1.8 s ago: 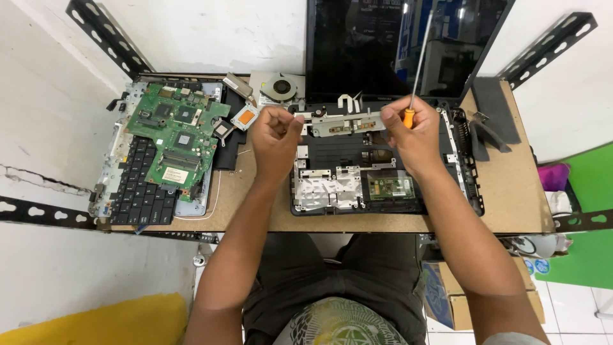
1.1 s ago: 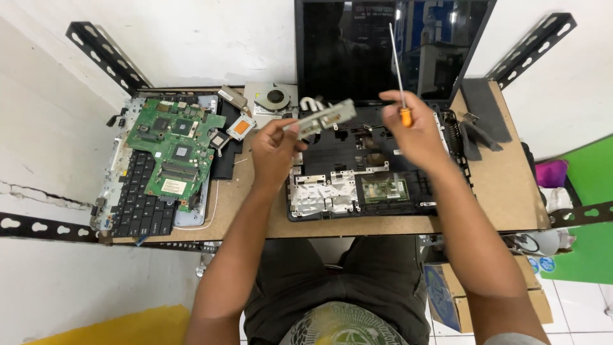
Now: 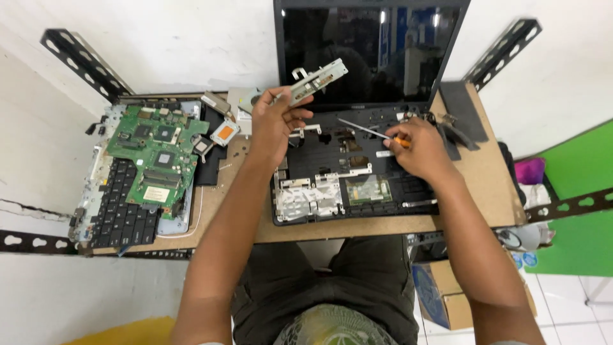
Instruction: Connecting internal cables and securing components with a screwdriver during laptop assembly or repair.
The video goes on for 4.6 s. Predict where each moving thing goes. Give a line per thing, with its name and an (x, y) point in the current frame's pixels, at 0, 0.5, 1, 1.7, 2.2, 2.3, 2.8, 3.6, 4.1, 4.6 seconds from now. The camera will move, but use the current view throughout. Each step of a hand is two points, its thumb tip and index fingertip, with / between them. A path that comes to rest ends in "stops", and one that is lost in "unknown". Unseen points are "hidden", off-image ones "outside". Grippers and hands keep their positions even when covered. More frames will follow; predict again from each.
metal button bracket with ribbon cables: (314, 83) (308, 83) (309, 88) (314, 97) (319, 101) (320, 100) (321, 106) (321, 104) (327, 108) (332, 113)
dark gray cloth: (458, 137) (450, 132) (451, 133) (335, 86) (359, 84) (350, 89) (347, 99) (361, 102) (365, 100) (367, 106)
left hand: (288, 92)/(291, 91) (301, 106)/(304, 96) (300, 110)/(303, 103) (310, 120)/(317, 104) (313, 123)/(319, 105) (313, 122)/(318, 104) (314, 126)/(316, 106) (313, 127)/(317, 107) (317, 129)/(324, 111) (323, 134)/(331, 115)
right hand: (389, 142)/(388, 134) (429, 136)/(438, 124) (451, 136)/(454, 121) (344, 111)/(327, 99) (361, 99)/(348, 94) (357, 104)/(342, 103) (349, 115)/(335, 111) (361, 99)/(371, 88) (359, 98)/(375, 81) (361, 98)/(360, 100)

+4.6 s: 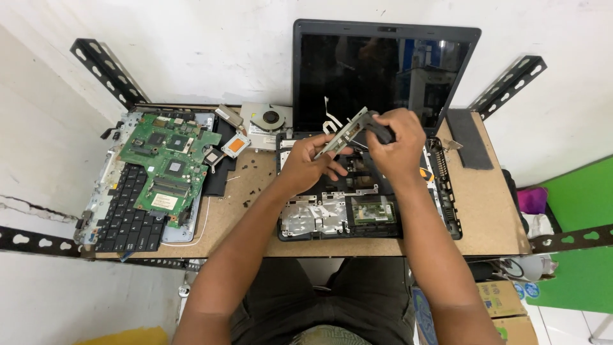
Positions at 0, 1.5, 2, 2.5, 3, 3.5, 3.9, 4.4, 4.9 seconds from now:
metal button bracket with ribbon cables: (344, 133) (342, 131) (338, 134) (336, 130) (335, 128) (337, 126) (338, 126) (332, 124) (326, 117)
dark gray cloth: (378, 129) (395, 118) (362, 139) (376, 128) (352, 148) (334, 158) (338, 156) (341, 156) (349, 138)
left hand: (334, 153)/(342, 135) (329, 150)/(342, 135) (333, 153)/(342, 138) (326, 141)/(337, 132) (315, 130)/(332, 129) (317, 130)/(335, 126) (314, 130)/(332, 126) (314, 133)/(325, 124) (327, 139)/(329, 124)
right hand: (373, 121)/(372, 123) (389, 113)/(396, 105) (367, 133)/(348, 128) (376, 122)/(366, 116) (354, 141)/(338, 138) (334, 149)/(320, 154) (337, 144)/(322, 145) (340, 152)/(325, 149) (345, 136)/(350, 124)

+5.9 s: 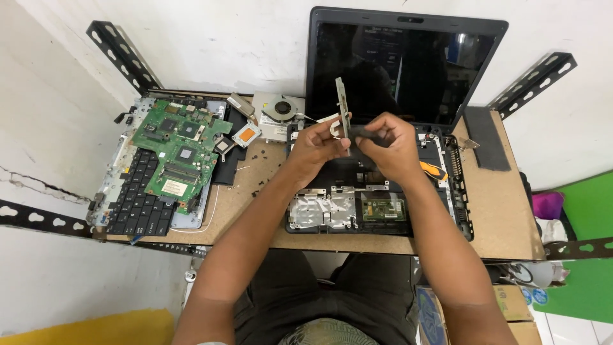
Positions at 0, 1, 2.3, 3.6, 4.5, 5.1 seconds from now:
metal button bracket with ribbon cables: (343, 109) (338, 111) (325, 116) (325, 123) (337, 122) (343, 124)
dark gray cloth: (369, 137) (366, 137) (369, 129) (373, 128) (381, 126) (386, 122)
left hand: (349, 143)/(345, 115) (347, 137)/(342, 114) (335, 128)/(325, 128) (342, 129)/(340, 144) (325, 116)/(327, 124) (316, 109)/(324, 123)
right hand: (361, 139)/(366, 131) (360, 141)/(360, 133) (365, 129)/(370, 121) (369, 128)/(369, 125) (373, 125)/(374, 124) (380, 120)/(384, 120)

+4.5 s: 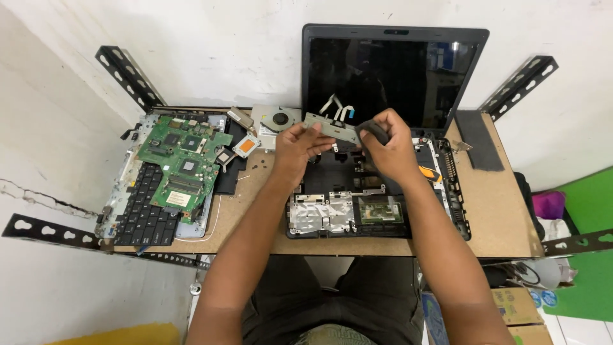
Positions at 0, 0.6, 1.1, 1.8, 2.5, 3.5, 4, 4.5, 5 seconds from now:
metal button bracket with ribbon cables: (331, 129) (337, 132) (339, 123) (345, 120) (348, 108) (349, 115) (345, 117) (345, 116) (354, 119)
dark gray cloth: (373, 131) (378, 128) (370, 129) (348, 140) (361, 135) (349, 141) (374, 127) (374, 130) (355, 143)
left hand: (319, 125)/(322, 132) (310, 119)/(319, 131) (310, 119)/(318, 132) (325, 126)/(330, 137) (316, 122)/(319, 131) (327, 130)/(337, 130) (315, 130)/(327, 134) (315, 126)/(329, 134) (320, 129)/(330, 142)
right hand: (365, 131)/(366, 130) (372, 126)/(375, 126) (368, 128)/(369, 122) (342, 140)/(338, 130) (354, 133)/(354, 128) (342, 139)/(340, 131) (368, 123)/(366, 118) (363, 126)/(362, 124) (348, 136)/(342, 133)

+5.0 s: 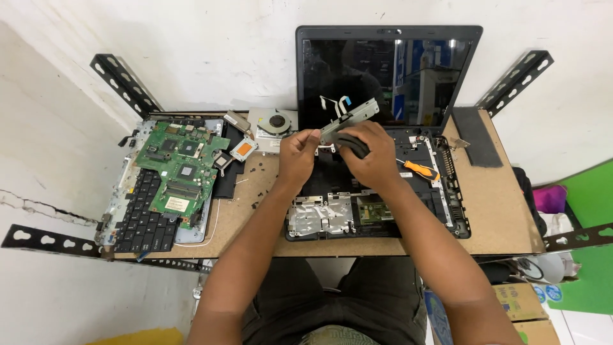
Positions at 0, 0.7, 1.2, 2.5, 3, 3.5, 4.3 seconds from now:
metal button bracket with ribbon cables: (349, 120) (348, 123) (334, 126) (326, 165) (323, 157) stops
dark gray cloth: (351, 144) (365, 138) (410, 111) (449, 132) (468, 130) (456, 131) (463, 126)
left hand: (316, 131)/(326, 143) (315, 128)/(326, 140) (292, 126)/(300, 138) (300, 139)/(302, 138) (365, 194)/(361, 183) (344, 252)/(353, 198) (351, 240)/(350, 191)
right hand: (343, 137)/(337, 134) (353, 131)/(352, 129) (395, 105)/(397, 101) (452, 126)/(447, 113) (476, 113)/(477, 117) (462, 114)/(464, 118) (447, 125)/(463, 118)

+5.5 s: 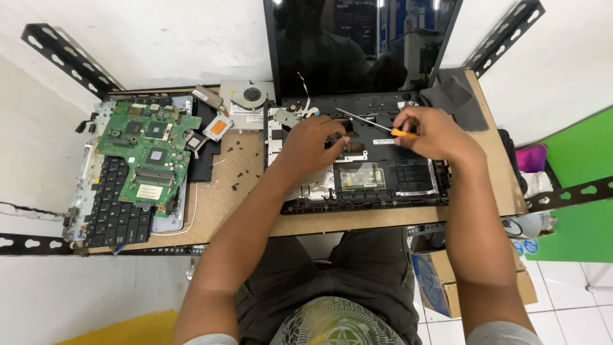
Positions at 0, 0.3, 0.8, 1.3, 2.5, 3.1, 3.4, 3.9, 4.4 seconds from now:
orange-handled screwdriver: (389, 129) (392, 120) (416, 113) (406, 150) (401, 159) (398, 161) stops
left hand: (347, 139)/(346, 135) (345, 134)/(346, 111) (358, 140)/(362, 134) (360, 202)/(362, 179) (357, 200)/(357, 179) stops
right hand: (398, 141)/(396, 129) (403, 130)/(406, 114) (428, 111)/(434, 96) (416, 141)/(441, 97) (401, 158)/(420, 119) (402, 156)/(430, 116) (399, 161)/(421, 124) (397, 162)/(417, 125) (404, 161)/(422, 116)

